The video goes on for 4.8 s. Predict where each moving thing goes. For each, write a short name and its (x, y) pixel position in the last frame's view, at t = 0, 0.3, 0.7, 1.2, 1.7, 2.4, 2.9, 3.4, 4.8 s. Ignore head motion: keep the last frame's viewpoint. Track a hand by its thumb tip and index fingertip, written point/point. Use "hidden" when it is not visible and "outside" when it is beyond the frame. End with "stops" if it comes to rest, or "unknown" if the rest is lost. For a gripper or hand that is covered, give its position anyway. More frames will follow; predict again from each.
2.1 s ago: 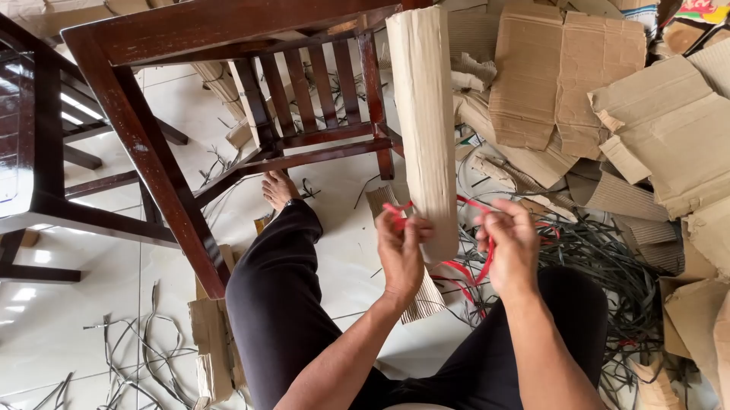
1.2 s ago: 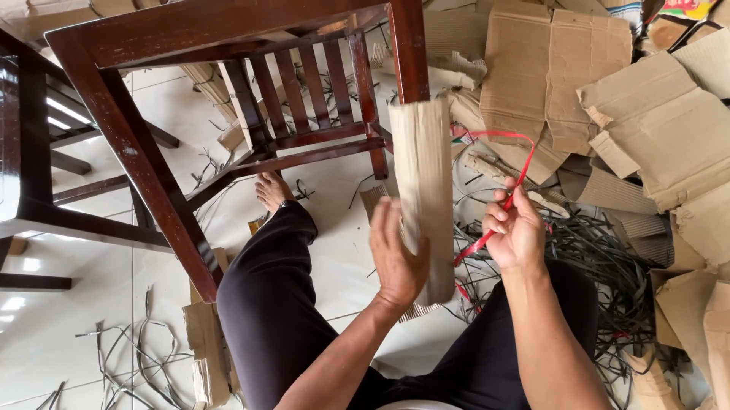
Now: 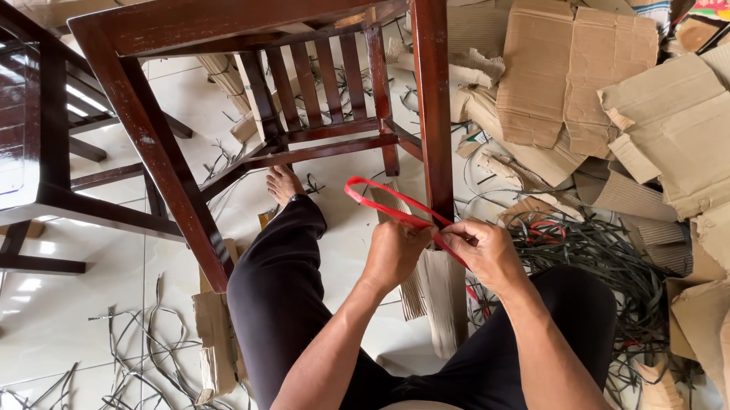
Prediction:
pale corrugated cardboard sheet: (443, 302) (443, 302) (443, 302) (443, 302) (443, 302) (443, 302) (441, 290) (430, 240) (426, 136)
red plastic string: (397, 212) (404, 210) (414, 201) (395, 205) (470, 244) (443, 226) (306, 220) (373, 161) (359, 253)
left hand: (439, 229)/(421, 247) (438, 232)/(426, 247) (436, 242)/(433, 238) (424, 249)/(418, 255) (331, 282)/(333, 281) (417, 227)/(421, 242) (297, 172)/(304, 178) (357, 191)/(365, 197) (404, 210)/(412, 218)
right hand: (438, 238)/(438, 235) (438, 242)/(435, 238) (440, 240)/(436, 242) (444, 240)/(439, 241) (639, 207)/(643, 207) (499, 224)/(493, 214) (435, 259)/(453, 236) (476, 145)/(476, 167) (456, 203)/(442, 196)

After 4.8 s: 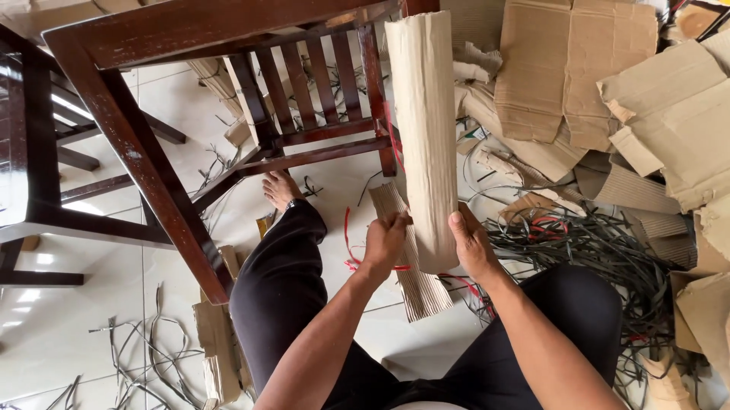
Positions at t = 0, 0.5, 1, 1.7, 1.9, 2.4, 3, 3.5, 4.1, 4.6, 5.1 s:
red plastic string: (359, 260) (360, 248) (376, 240) (375, 236) (372, 242) (390, 287) (420, 238) (417, 235) (427, 234) (429, 235) (425, 244)
left hand: (404, 214)/(413, 222) (415, 229)/(421, 216) (465, 231)/(448, 225) (457, 230)/(427, 237) (433, 236)/(428, 244) (426, 262)/(424, 283) (408, 247)/(408, 245) (405, 243)/(407, 242) (419, 253)/(417, 251) (419, 250)/(418, 248) (408, 251)/(410, 250)
right hand: (457, 209)/(443, 201) (449, 208)/(446, 203) (462, 186)/(430, 191) (446, 271)/(441, 264) (441, 269)/(436, 258) (429, 278)/(428, 240) (435, 270)/(418, 240) (429, 256)/(414, 234) (429, 240)/(418, 239) (427, 240)/(424, 246) (470, 241)/(469, 244)

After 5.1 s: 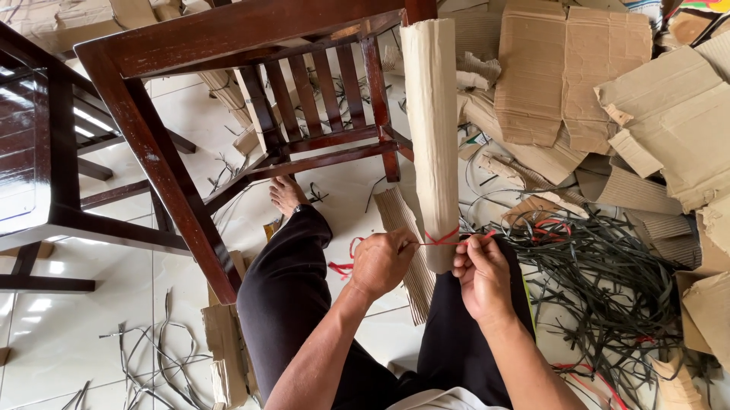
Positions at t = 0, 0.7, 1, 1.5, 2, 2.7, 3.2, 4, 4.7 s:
pale corrugated cardboard sheet: (433, 142) (433, 142) (433, 142) (433, 142) (433, 142) (433, 142) (433, 142) (433, 131) (432, 127)
red plastic string: (428, 241) (419, 284) (435, 295) (447, 289) (466, 268) (470, 257) (471, 247) (444, 226) (449, 225)
left hand: (411, 249)/(413, 247) (424, 249)/(439, 259) (446, 249)/(456, 258) (448, 252)/(448, 254) (436, 245)/(438, 252) (424, 224)/(428, 234) (419, 214)/(424, 227) (420, 232)/(427, 243) (416, 198)/(418, 209)
right hand: (471, 239)/(470, 242) (475, 255)/(469, 258) (458, 266)/(455, 265) (454, 262)/(449, 257) (483, 251)/(469, 255) (519, 211)/(514, 222) (480, 190)/(480, 198) (456, 180)/(464, 162) (461, 223)/(461, 244)

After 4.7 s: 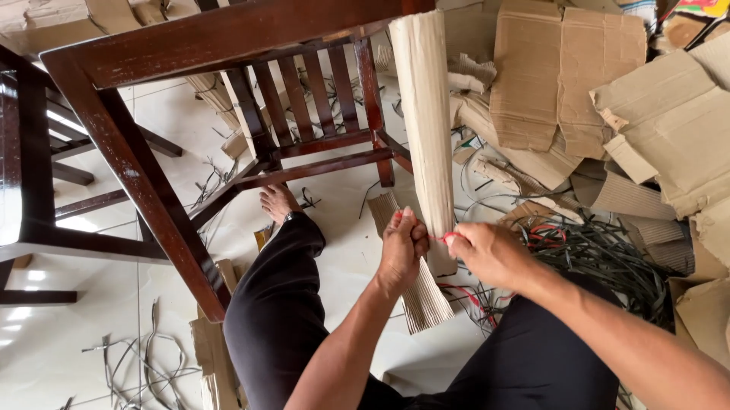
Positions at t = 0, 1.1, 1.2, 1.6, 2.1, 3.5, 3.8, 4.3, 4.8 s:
red plastic string: (443, 238) (446, 268) (454, 274) (427, 281) (424, 280) (420, 291) (424, 286) (411, 288) (397, 266)
left hand: (408, 208)/(410, 220) (413, 248)/(418, 260) (413, 249)/(419, 264) (417, 251)/(418, 271) (424, 263)/(422, 256) (417, 255)/(412, 241) (420, 257)/(415, 243) (399, 226)/(408, 247) (417, 210)/(408, 226)
right hand: (454, 238)/(454, 258) (438, 332)/(434, 336) (430, 344)/(419, 341) (478, 276)/(467, 267) (437, 250)/(431, 252) (421, 251)/(420, 242) (431, 246)/(427, 248) (452, 236)/(443, 241) (437, 220)/(437, 233)

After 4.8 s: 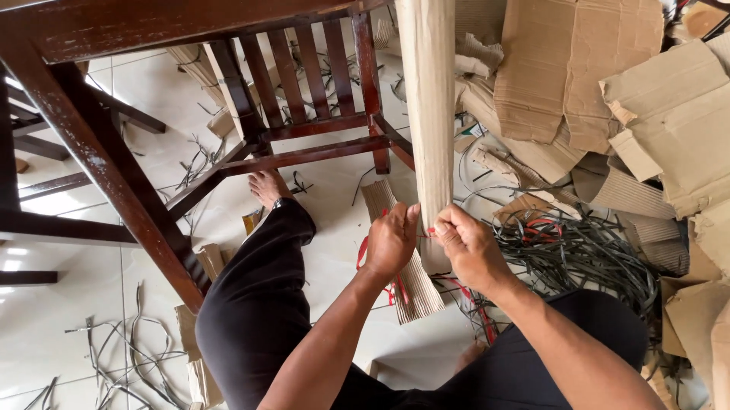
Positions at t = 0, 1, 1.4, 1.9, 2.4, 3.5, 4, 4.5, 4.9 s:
red plastic string: (394, 268) (407, 274) (416, 279) (418, 277) (423, 261) (422, 254) (424, 258) (424, 261) (427, 264)
red-handled scissors: (542, 230) (542, 230) (542, 230) (542, 230) (542, 230) (542, 230) (527, 248) (586, 232) (670, 198)
left hand: (418, 210)/(406, 224) (438, 238)/(428, 254) (433, 245)/(425, 259) (419, 241)/(418, 253) (429, 244)/(421, 259) (430, 245)/(417, 263) (426, 245)/(417, 261) (427, 247)/(414, 265) (427, 252)/(407, 269)
right hand: (439, 224)/(437, 236) (407, 276)/(412, 275) (416, 312)/(418, 300) (490, 307)/(478, 305) (548, 242)/(547, 217) (557, 269)/(551, 261) (542, 245)/(544, 244) (603, 230)/(607, 217) (708, 226)/(707, 207)

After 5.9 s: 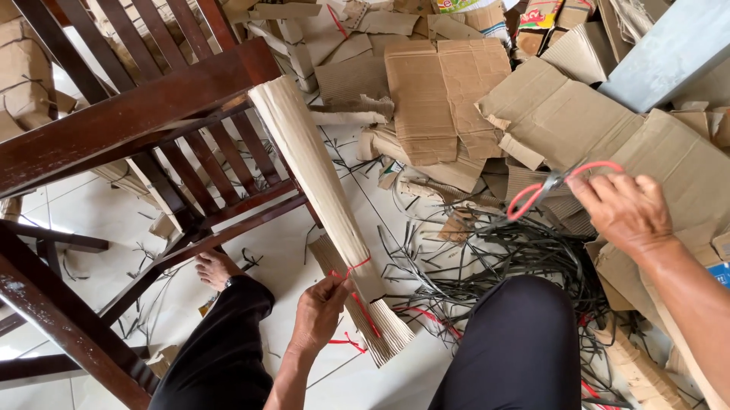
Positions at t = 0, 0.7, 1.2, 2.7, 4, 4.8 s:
red plastic string: (351, 296) (314, 305) (314, 305) (344, 308) (277, 284) (358, 196)
red-handled scissors: (553, 183) (528, 172) (416, 333) (372, 309) (384, 383) (356, 353)
left hand: (350, 282)/(339, 304) (377, 282)/(370, 248) (408, 371)/(415, 346) (340, 287)/(339, 305) (268, 251)/(272, 258) (265, 128)/(263, 134)
right hand: (593, 181)/(575, 177) (598, 191)/(585, 183) (428, 336)/(434, 288) (360, 319)/(356, 313) (370, 370)/(380, 371) (372, 103)/(363, 109)

